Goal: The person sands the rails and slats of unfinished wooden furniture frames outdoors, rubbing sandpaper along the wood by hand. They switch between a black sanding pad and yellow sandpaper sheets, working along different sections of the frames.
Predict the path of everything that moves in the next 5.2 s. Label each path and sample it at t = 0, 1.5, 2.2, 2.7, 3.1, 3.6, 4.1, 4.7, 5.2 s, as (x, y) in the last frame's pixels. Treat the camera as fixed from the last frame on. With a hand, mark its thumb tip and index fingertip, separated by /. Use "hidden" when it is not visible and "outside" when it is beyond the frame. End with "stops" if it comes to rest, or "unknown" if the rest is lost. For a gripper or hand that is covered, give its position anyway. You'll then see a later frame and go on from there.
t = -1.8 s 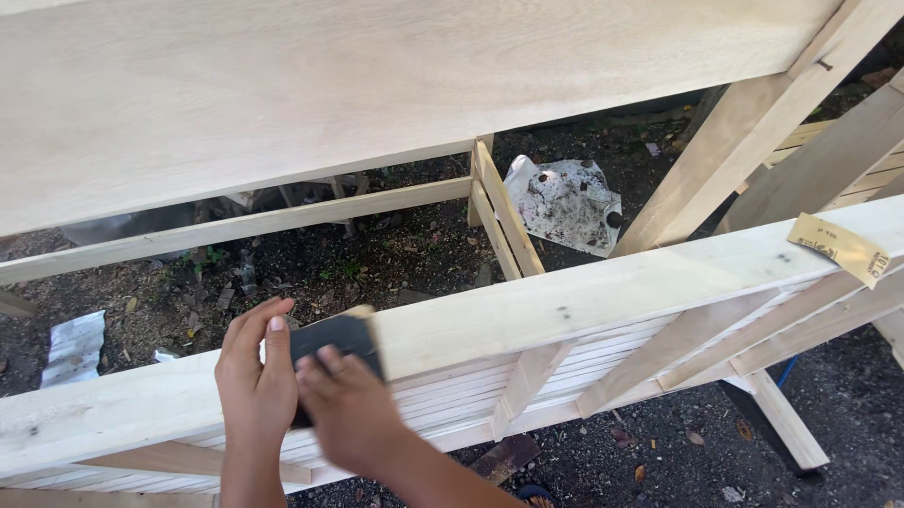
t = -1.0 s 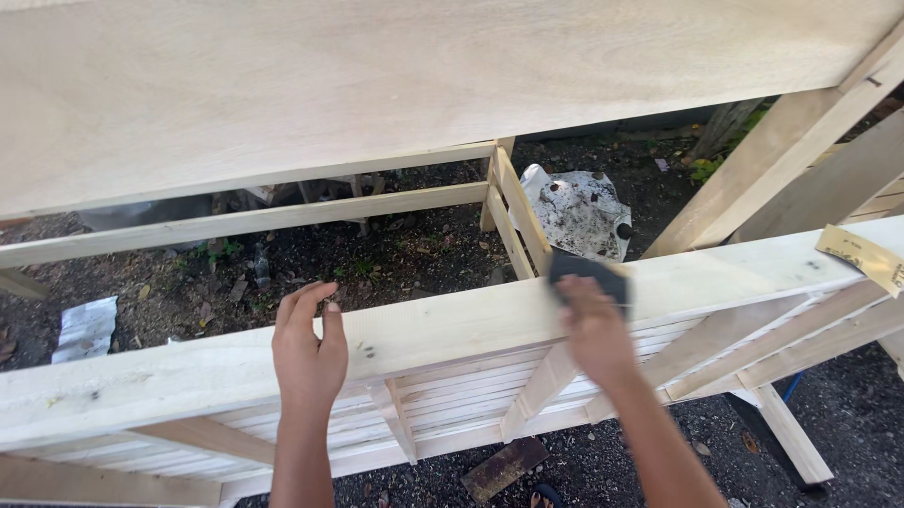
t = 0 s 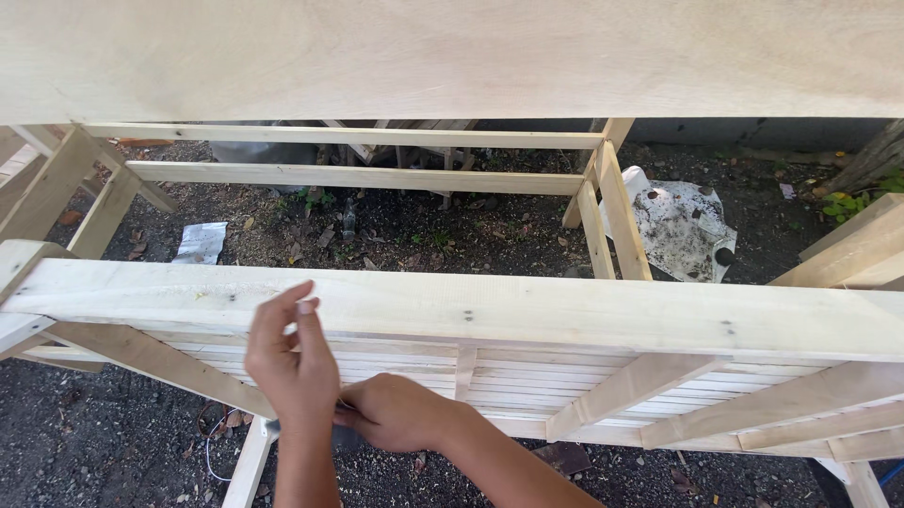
large black sandpaper sheet: (339, 419) (539, 275) (527, 272) (537, 277) (525, 296) (581, 314) (643, 315) (661, 303) (623, 293)
left hand: (302, 310)/(311, 295) (487, 272)/(479, 275) (486, 271)/(480, 275) (484, 272)/(478, 273) (462, 271)/(465, 261) (451, 272)/(461, 257) (455, 268)/(464, 254) (390, 267)/(379, 250) (395, 267)/(388, 247)
right hand: (353, 409)/(349, 404) (529, 296)/(522, 267) (514, 293)/(519, 273) (526, 300)/(522, 270) (538, 331)/(519, 290) (593, 374)/(563, 324) (638, 366)/(627, 318) (621, 316)/(625, 282) (592, 309)/(602, 275)

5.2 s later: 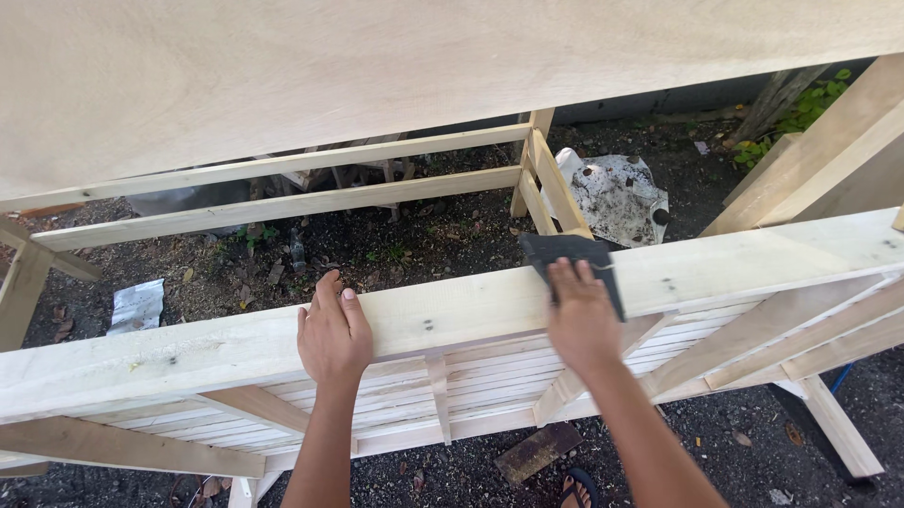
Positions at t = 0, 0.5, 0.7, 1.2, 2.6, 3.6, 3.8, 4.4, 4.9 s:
large black sandpaper sheet: (572, 272) (576, 272) (400, 314) (713, 258) (686, 243) (615, 259) (605, 246) (610, 247) (603, 252)
left hand: (344, 294)/(334, 274) (340, 291)/(335, 284) (337, 290)/(335, 289) (365, 296)/(356, 279) (576, 255)/(579, 253) (545, 257)/(533, 271) (546, 257)/(532, 279) stops
right hand: (547, 294)/(550, 260) (549, 295)/(548, 257) (412, 359)/(387, 325) (697, 288)/(704, 245) (660, 275)/(661, 238) (607, 299)/(593, 253) (587, 275)/(584, 255) (594, 281)/(587, 250) (585, 282)/(581, 259)

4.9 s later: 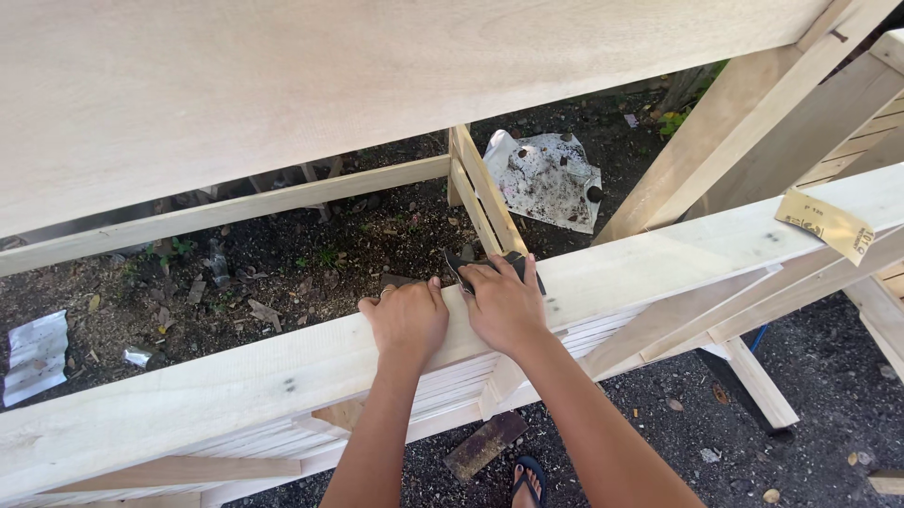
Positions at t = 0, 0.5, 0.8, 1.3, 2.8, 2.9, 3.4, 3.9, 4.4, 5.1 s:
large black sandpaper sheet: (494, 271) (497, 277) (494, 276) (497, 272) (605, 234) (572, 240) (561, 259) (559, 260) (560, 262) (508, 276)
left hand: (433, 281)/(429, 310) (433, 281)/(428, 310) (433, 281)/(428, 311) (431, 279)/(427, 308) (430, 279)/(427, 296) (440, 280)/(443, 285) (473, 279)/(475, 280) (483, 272)/(479, 278) (459, 277)/(454, 282) (404, 288)/(403, 288)
right hand: (476, 306)/(474, 279) (476, 316)/(470, 273) (475, 315)/(473, 276) (478, 314)/(476, 273) (580, 264)/(581, 238) (557, 272)/(560, 243) (539, 298)/(534, 256) (532, 290)/(531, 257) (525, 288)/(521, 259) (484, 290)/(475, 269)

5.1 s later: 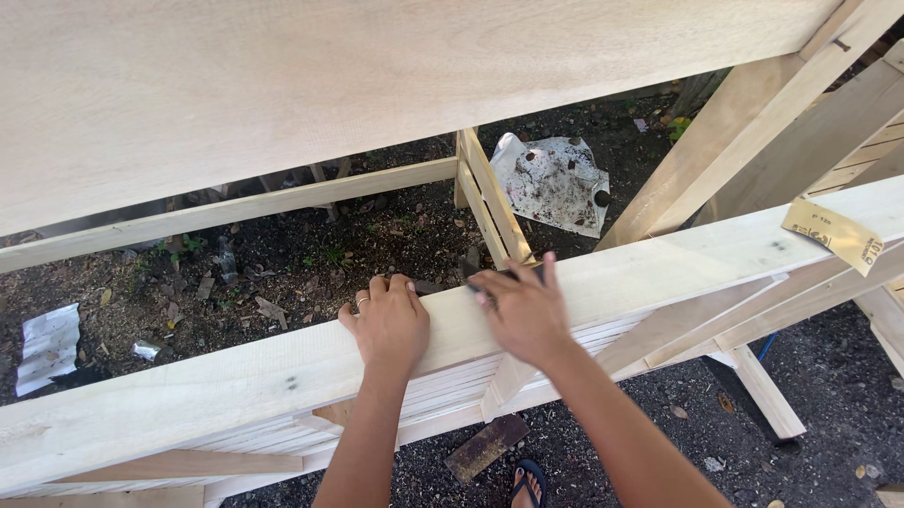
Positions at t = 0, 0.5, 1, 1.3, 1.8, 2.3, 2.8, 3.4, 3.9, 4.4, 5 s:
large black sandpaper sheet: (508, 278) (545, 267) (614, 276) (642, 264) (633, 279) stops
small yellow-backed sandpaper sheet: (833, 234) (833, 234) (833, 234) (833, 234) (830, 224) (573, 222) (494, 283) (492, 290) (497, 293) (496, 282) (477, 265)
left hand: (406, 288)/(405, 288) (405, 289)/(405, 287) (420, 289)/(422, 272) (646, 280)/(654, 261) (684, 265)/(689, 247) (535, 237)/(545, 214) (448, 281)/(437, 296) (448, 278)/(436, 313) stops
right hand: (485, 291)/(477, 270) (500, 288)/(494, 266) (583, 313)/(576, 280) (647, 317)/(654, 271) (827, 262)/(829, 227) (599, 243)/(596, 215) (521, 289)/(480, 272) (522, 305)/(485, 273) (522, 302)/(478, 270) (509, 283)/(500, 273) (500, 275)/(494, 268)

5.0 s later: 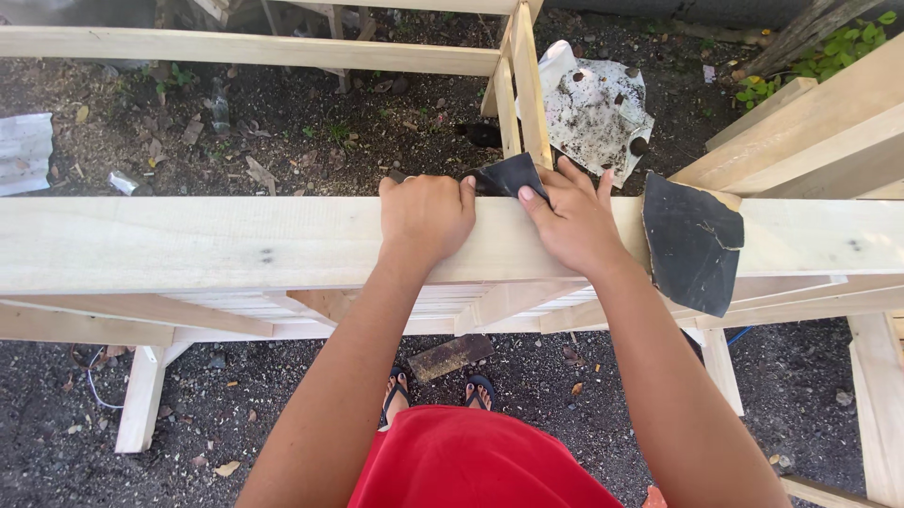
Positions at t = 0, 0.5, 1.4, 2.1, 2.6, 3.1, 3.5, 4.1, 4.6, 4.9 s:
small yellow-backed sandpaper sheet: (511, 176) (531, 187) (515, 183) (539, 161) (554, 159) (525, 161) (529, 153) (534, 155) (503, 175) (506, 172)
left hand: (469, 180)/(448, 214) (471, 182)/(451, 217) (458, 182)/(449, 216) (503, 200)/(503, 201) (509, 189)/(508, 193) (511, 195)/(505, 188) (509, 198)/(501, 187) (521, 218)/(526, 207) (529, 216)/(523, 218) (528, 219)/(524, 223)
right hand: (532, 196)/(526, 187) (530, 202)/(522, 191) (530, 204)/(525, 194) (561, 173)/(564, 184) (572, 179)/(575, 198) (545, 180)/(544, 198) (556, 174)/(556, 186) (560, 172)/(560, 196) (537, 185)/(541, 193) (536, 187)/(549, 211)

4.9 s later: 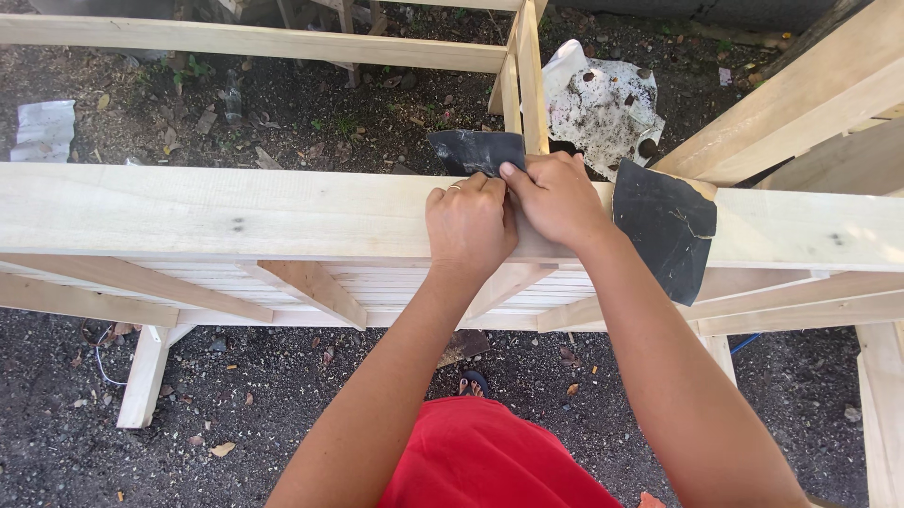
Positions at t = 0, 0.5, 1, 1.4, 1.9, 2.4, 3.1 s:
small yellow-backed sandpaper sheet: (479, 152) (491, 164) (486, 166) (481, 162) (494, 157) (498, 149) (489, 154)
right hand: (509, 169)/(524, 195) (512, 184)/(512, 178) (525, 183)/(510, 172) (517, 180)/(508, 177) (515, 180)/(510, 177) (516, 182)/(520, 185) (518, 183)/(517, 189)

